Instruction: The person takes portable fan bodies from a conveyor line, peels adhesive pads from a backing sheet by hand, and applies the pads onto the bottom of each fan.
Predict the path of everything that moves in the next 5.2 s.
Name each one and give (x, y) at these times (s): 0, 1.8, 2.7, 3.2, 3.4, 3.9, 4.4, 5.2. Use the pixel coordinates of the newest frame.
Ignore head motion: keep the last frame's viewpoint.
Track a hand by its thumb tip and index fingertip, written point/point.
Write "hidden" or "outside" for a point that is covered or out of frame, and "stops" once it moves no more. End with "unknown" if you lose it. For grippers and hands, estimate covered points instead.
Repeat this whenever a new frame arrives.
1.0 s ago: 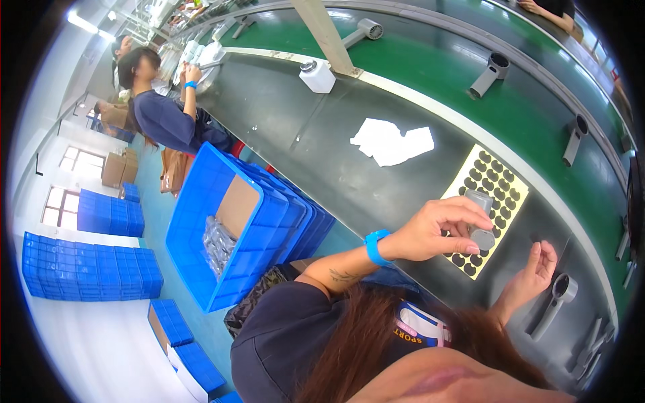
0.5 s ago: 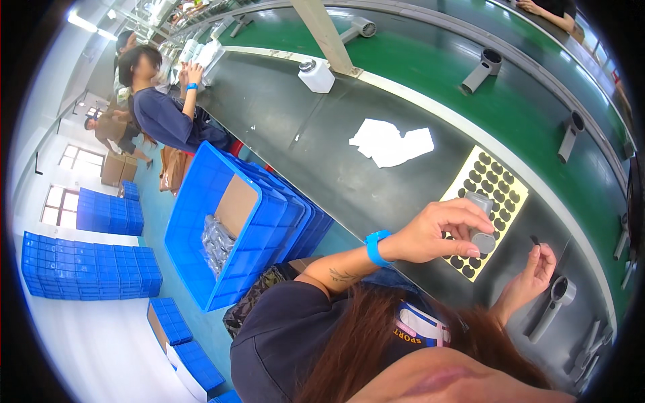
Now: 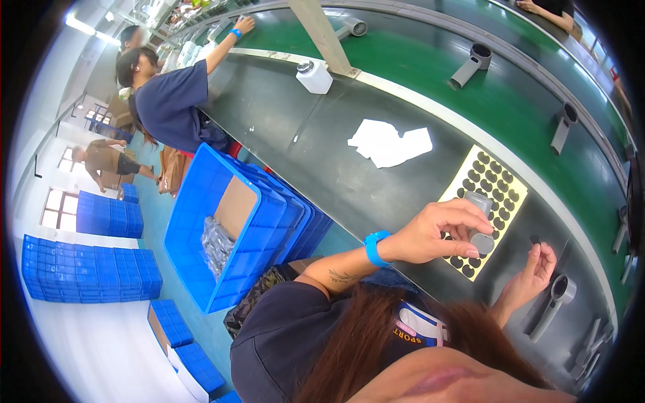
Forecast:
grey portable fan body: (479, 220) (479, 222) (479, 221) (480, 224) (482, 226) (485, 229) (484, 238) hidden
black oval adhesive pad: (535, 240) (534, 240) (535, 240) (533, 238) (534, 244) (502, 267) (484, 271) (485, 272)
left hand: (471, 256)/(489, 231) (471, 257)/(489, 235) (473, 257)/(491, 232) (472, 260)/(491, 235) (472, 260)/(492, 236) (472, 260)/(490, 241) (474, 260)/(491, 251) unknown
right hand: (536, 249)/(541, 246) (535, 249)/(538, 247) (537, 248)/(541, 245) (536, 246)/(539, 243) (535, 248)/(538, 245) (507, 275)/(526, 267) (492, 278)/(513, 266) (494, 278)/(512, 270)

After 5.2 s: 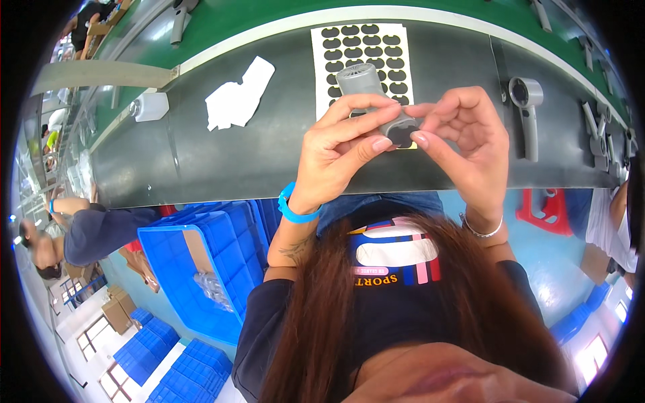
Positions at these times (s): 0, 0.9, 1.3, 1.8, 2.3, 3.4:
grey portable fan body: hidden hidden (375, 98) (376, 100) (365, 99) outside
black oval adhesive pad: (403, 135) (401, 134) (403, 133) (408, 134) (374, 125) (306, 9)
right hand: (422, 133)/(435, 109) (418, 132)/(435, 105) (418, 133)/(435, 105) (422, 133)/(436, 102) (397, 136)/(385, 91) outside

